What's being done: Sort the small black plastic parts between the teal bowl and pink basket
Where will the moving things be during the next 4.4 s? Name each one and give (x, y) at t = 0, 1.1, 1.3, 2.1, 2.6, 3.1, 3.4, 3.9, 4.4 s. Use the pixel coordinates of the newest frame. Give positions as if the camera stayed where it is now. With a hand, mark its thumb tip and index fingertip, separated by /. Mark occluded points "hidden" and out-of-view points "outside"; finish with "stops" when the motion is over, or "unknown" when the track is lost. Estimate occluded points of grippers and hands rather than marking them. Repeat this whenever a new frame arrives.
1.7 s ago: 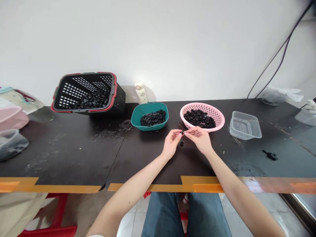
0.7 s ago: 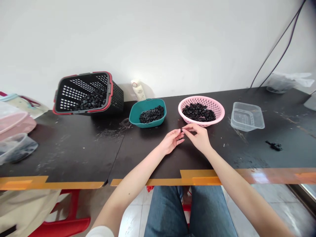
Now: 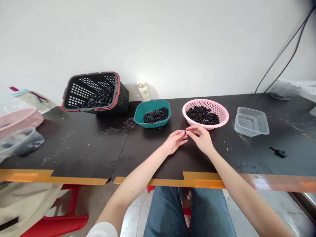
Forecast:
small round black plastic cap: hidden (190, 127) (189, 128) (186, 130) stops
left hand: (185, 133)/(185, 133) (184, 132)/(182, 125) (185, 134)/(184, 128) (185, 135)/(187, 131) (185, 135)/(187, 132) (185, 136)/(186, 133) (185, 136)/(187, 135) (186, 136)/(186, 128) (185, 135)/(185, 130)

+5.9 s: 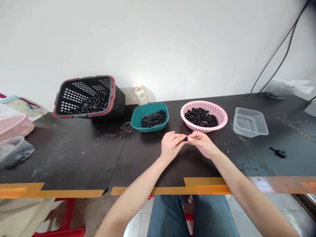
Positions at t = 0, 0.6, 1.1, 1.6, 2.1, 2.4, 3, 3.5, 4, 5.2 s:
small black plastic clip piece: (186, 139) (186, 139) (186, 138) (186, 139) (186, 139) (185, 138) (184, 137) (184, 138) (191, 147) hidden
small round black plastic cap: (186, 139) (187, 139) (186, 138) (186, 139) (187, 139) (186, 138) (184, 137) (184, 138) (192, 147) hidden
left hand: (187, 142)/(186, 137) (187, 142)/(187, 138) (187, 141)/(186, 137) (187, 142)/(187, 137) (188, 142)/(188, 138) (187, 142)/(186, 138) (186, 139)/(188, 136) (186, 142)/(187, 138) (192, 151)/(192, 150) (132, 143)/(128, 143)
right hand: (189, 140)/(190, 139) (190, 140)/(190, 137) (190, 139)/(191, 138) (189, 139)/(191, 139) (190, 139)/(197, 139) (188, 139)/(197, 140) (189, 138)/(191, 137) (187, 140)/(185, 133) (184, 151)/(194, 151) (179, 145)/(185, 150)

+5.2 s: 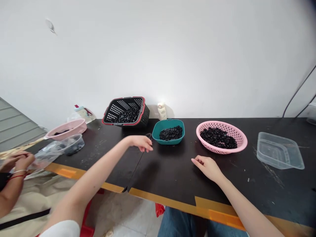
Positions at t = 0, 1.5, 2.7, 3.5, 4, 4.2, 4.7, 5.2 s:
small black plastic clip piece: hidden hidden (188, 154) (189, 151) (189, 153) (190, 153) (191, 151) (184, 146)
left hand: (153, 150)/(150, 150) (169, 127)/(169, 127) (195, 159)/(192, 155) (193, 155)/(192, 153) (192, 156)/(192, 154) (192, 156)/(192, 154) (192, 154)/(192, 152) (185, 147)/(184, 145)
right hand: (193, 160)/(198, 167) (194, 159)/(196, 164) (233, 168)/(233, 169) (193, 152)/(192, 151) (192, 155)/(191, 154) (192, 155)/(193, 153) (193, 154)/(190, 152) (214, 131)/(211, 129)

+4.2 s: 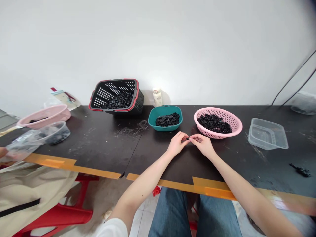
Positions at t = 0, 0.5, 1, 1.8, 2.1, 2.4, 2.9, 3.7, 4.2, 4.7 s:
small black plastic clip piece: (188, 138) (189, 136) (182, 131) (178, 129) (180, 131) (182, 132) (186, 133) (186, 135) (187, 135) hidden
small round black plastic cap: hidden hidden hidden hidden (192, 128) (185, 135) (190, 131) (189, 134) (188, 134) hidden
left hand: (190, 141)/(189, 139) (190, 139)/(189, 138) (184, 133)/(182, 131) (180, 131)/(179, 129) (182, 133)/(180, 131) (183, 134)/(181, 131) (188, 136)/(187, 133) stops
right hand: (190, 140)/(190, 138) (192, 139)/(188, 138) (211, 117)/(208, 115) (207, 117)/(207, 119) (194, 128)/(191, 125) (186, 138)/(184, 133) (193, 132)/(190, 130) (191, 134)/(190, 134) (191, 135)/(189, 135) (190, 136)/(187, 135)

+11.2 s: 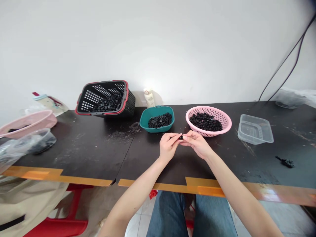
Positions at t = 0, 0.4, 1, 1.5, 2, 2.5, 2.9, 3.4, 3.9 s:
left hand: (180, 141)/(182, 135) (181, 142)/(182, 136) (181, 142)/(182, 137) (180, 140)/(182, 133) (182, 145)/(183, 141) (131, 126)/(131, 125) (132, 111)/(130, 107) (192, 159)/(194, 162) (217, 174)/(215, 178)
right hand: (185, 138)/(185, 138) (185, 140)/(186, 139) (184, 140)/(192, 140) (183, 137)/(184, 136) (180, 142)/(187, 141) (172, 154)/(171, 155) (174, 146)/(177, 153) (189, 152)/(199, 169) (218, 168)/(230, 190)

